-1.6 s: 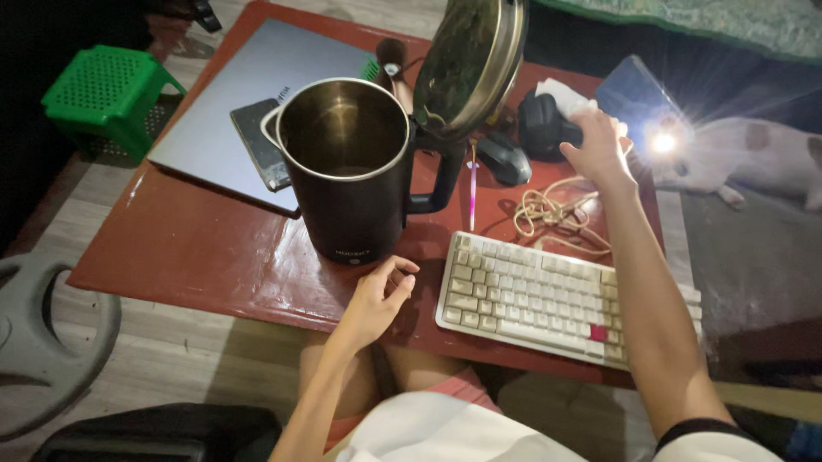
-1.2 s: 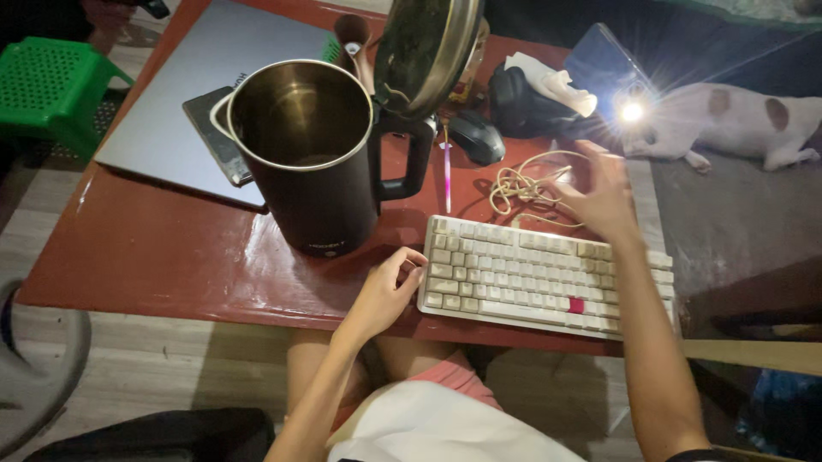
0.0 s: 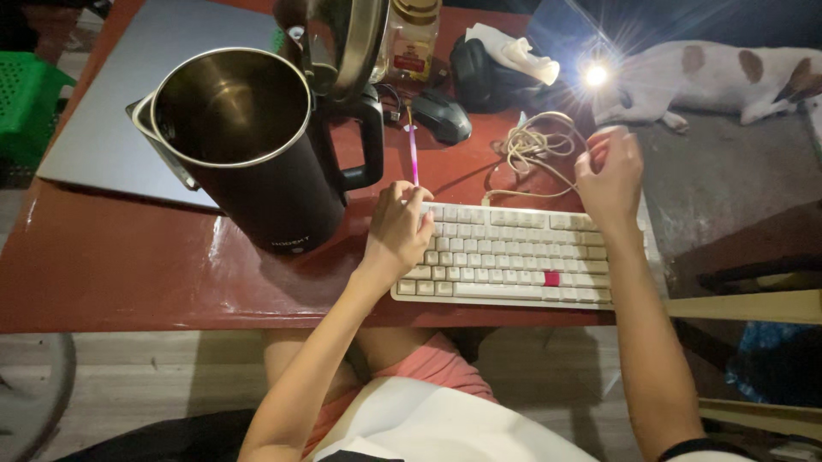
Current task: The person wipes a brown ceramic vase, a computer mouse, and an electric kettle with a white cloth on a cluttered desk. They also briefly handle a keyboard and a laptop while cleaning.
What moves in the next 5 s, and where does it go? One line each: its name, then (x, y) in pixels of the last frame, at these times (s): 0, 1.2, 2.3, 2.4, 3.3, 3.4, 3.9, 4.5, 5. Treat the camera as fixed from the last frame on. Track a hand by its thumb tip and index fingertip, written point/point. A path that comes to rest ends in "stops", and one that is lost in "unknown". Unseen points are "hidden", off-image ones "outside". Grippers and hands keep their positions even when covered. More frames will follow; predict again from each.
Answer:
white keyboard: (514, 257) (503, 206) (536, 297) (533, 300) (524, 288) (525, 287) (529, 266) (505, 236) (511, 245)
beige keyboard cable: (533, 150) (533, 150) (533, 150) (533, 150) (533, 150) (481, 171) (590, 73) (605, 133) (596, 161)
left hand: (430, 212)/(426, 197) (404, 201)/(396, 186) (375, 288)/(375, 278) (373, 290)/(373, 280) (364, 277)/(367, 268) (364, 273)/(366, 265) (379, 213)/(392, 212) (380, 186)/(393, 198) (421, 216)/(414, 210)
right hand: (581, 159)/(597, 138) (613, 154)/(606, 165) (698, 277)/(693, 270) (696, 284)/(691, 277) (566, 183)/(562, 150) (523, 196)/(515, 150) (604, 78)/(620, 52) (598, 150)/(603, 122) (603, 120)/(602, 124)

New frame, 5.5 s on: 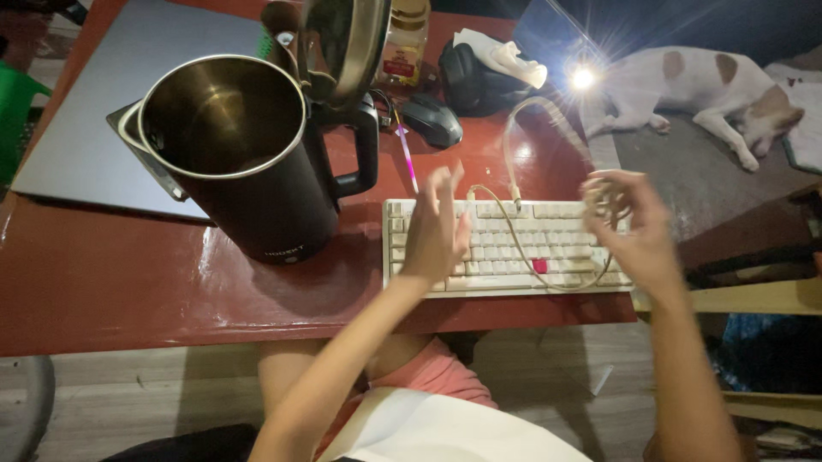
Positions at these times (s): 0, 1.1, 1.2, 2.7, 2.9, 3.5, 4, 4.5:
beige keyboard cable: (601, 205) (508, 231) (512, 231) (534, 234) stops
pink and purple paintbrush: (406, 151) (406, 151) (406, 151) (416, 256) (361, 296) (298, 286) (278, 294) (266, 420)
left hand: (470, 214)/(460, 168) (458, 251)/(468, 221) (478, 267)/(486, 227) (398, 254)/(410, 250) (374, 281)/(378, 281) (300, 296)/(292, 277) (278, 298)/(273, 298) (238, 333)/(200, 330)
right hand: (579, 214)/(590, 177) (526, 237)/(503, 187) (526, 246)/(500, 185) (438, 271)/(434, 272) (376, 314)/(374, 319) (299, 299)/(289, 271) (341, 333)/(332, 313) (340, 332)/(333, 307)

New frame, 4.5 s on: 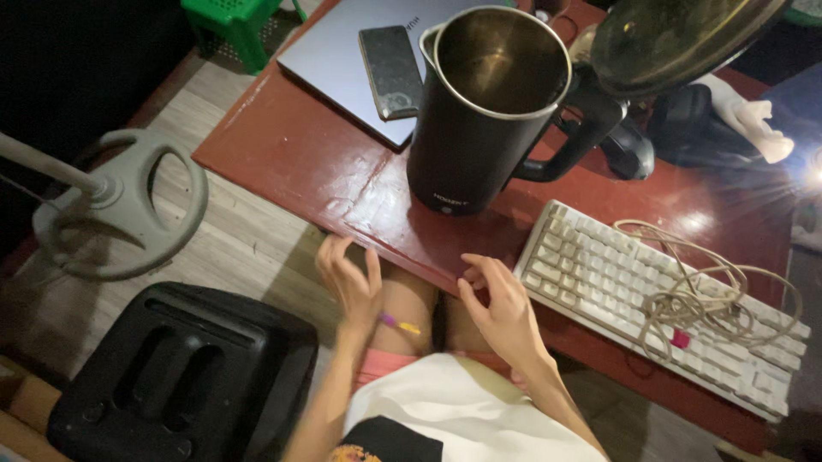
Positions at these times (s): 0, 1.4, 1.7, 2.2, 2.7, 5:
white keyboard: (658, 309) (658, 309) (658, 309) (642, 295) (646, 263) (695, 345)
pink and purple paintbrush: (389, 321) (337, 135) (322, 141) stops
left hand: (384, 246)/(358, 230) (303, 105)/(287, 107) (325, 106)/(301, 102) (554, 235)/(539, 212) (576, 207)/(546, 169) (560, 194)/(571, 146)
right hand: (470, 285)/(472, 262) (740, 343)/(744, 337) (798, 377)/(807, 369) (803, 315)/(778, 318) (798, 275)/(774, 275) outside

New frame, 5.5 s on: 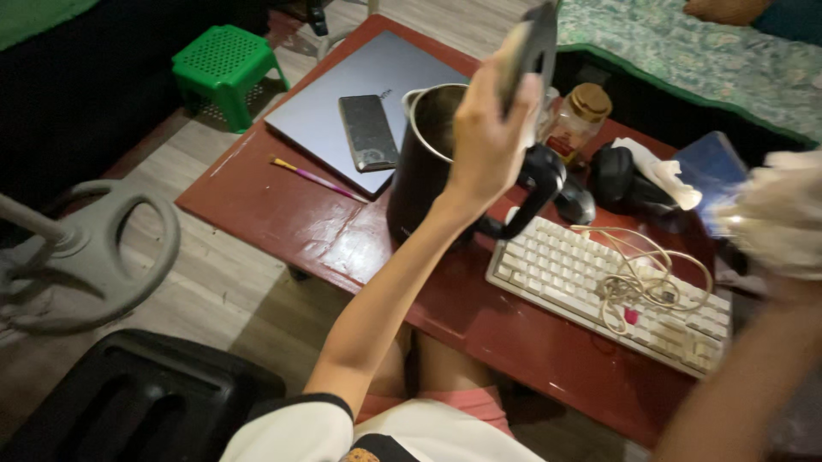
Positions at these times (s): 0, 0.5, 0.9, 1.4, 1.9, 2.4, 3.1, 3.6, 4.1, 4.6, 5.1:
black electric kettle: (434, 167) (493, 164) (498, 167) (491, 154) (492, 159) (485, 176) (464, 173) (471, 167) (467, 170) (461, 161) (460, 173)
white wiping cloth: (781, 212) (542, 177) (554, 219) (505, 189) (520, 194) (561, 201) (505, 183) (555, 202) (499, 246) (506, 214) (498, 260)
left hand: (538, 85)/(523, 62) (477, 87)/(473, 70) (473, 87)/(469, 67) (462, 80)/(459, 57) (468, 87)/(460, 62) (469, 133)/(458, 97) (500, 346)/(498, 327) (476, 271)/(470, 242) (472, 217)/(475, 226) (448, 239)/(479, 216) (458, 260)/(474, 239)
right hand: (805, 167)/(812, 145) (551, 218)/(566, 180) (540, 214)/(559, 197) (499, 224)/(500, 221) (515, 192)/(543, 195) (576, 202)/(562, 188) (494, 204)/(514, 177) (551, 229)/(553, 216) (487, 254)/(503, 234) (493, 212)/(499, 202) (472, 261)/(472, 263)

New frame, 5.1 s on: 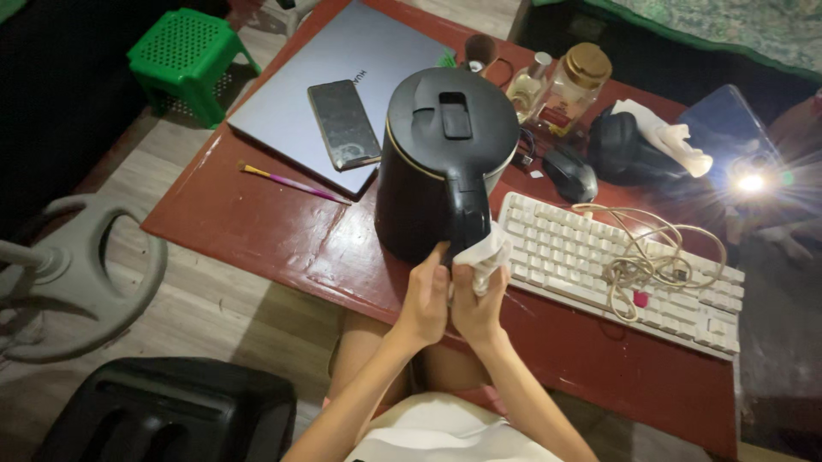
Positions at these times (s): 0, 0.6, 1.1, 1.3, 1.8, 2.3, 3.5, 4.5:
white wiping cloth: (484, 257) (510, 255) (588, 208) (610, 199) (483, 232) (460, 267) (529, 139) (512, 170)
left hand: (441, 265)/(458, 238) (451, 241)/(449, 217) (455, 231)/(476, 244) (435, 228)/(471, 247) (442, 241)/(439, 216) (425, 269)/(438, 241) (448, 222)/(459, 251) (418, 230)/(441, 265)
right hand: (457, 261)/(458, 262) (556, 253)/(518, 218) (655, 215)/(620, 177) (672, 213)/(616, 164) (450, 251)/(484, 223) (434, 270)/(438, 260) (513, 165)/(485, 147) (488, 193)/(475, 189)

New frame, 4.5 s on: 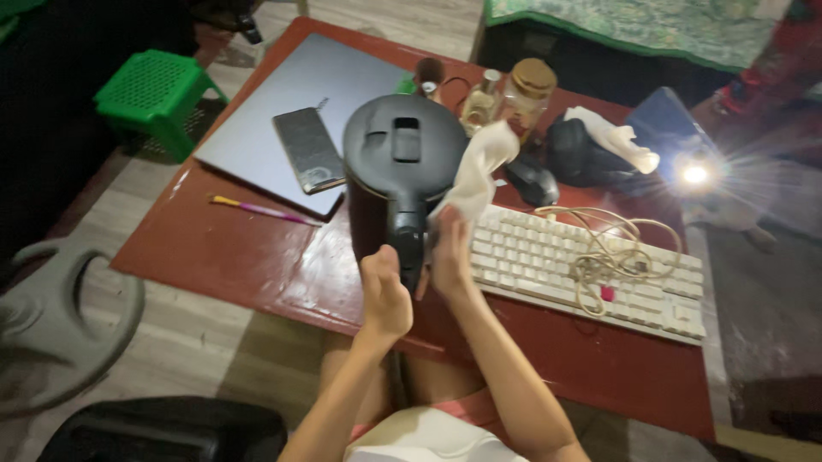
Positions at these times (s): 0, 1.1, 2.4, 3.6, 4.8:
black electric kettle: (401, 186) (376, 172) (327, 197) (328, 224) (332, 274)
white wiping cloth: (478, 177) (464, 190) (360, 164) (422, 205) (389, 208)
left hand: (386, 247)/(415, 278) (325, 216)/(379, 247) (214, 146)/(286, 184) (158, 250)/(221, 286) (167, 273)/(209, 268)
right hand: (457, 201)/(446, 198) (438, 205)/(436, 204) (352, 227)/(347, 186) (419, 201)/(411, 193) (404, 209)/(386, 202)

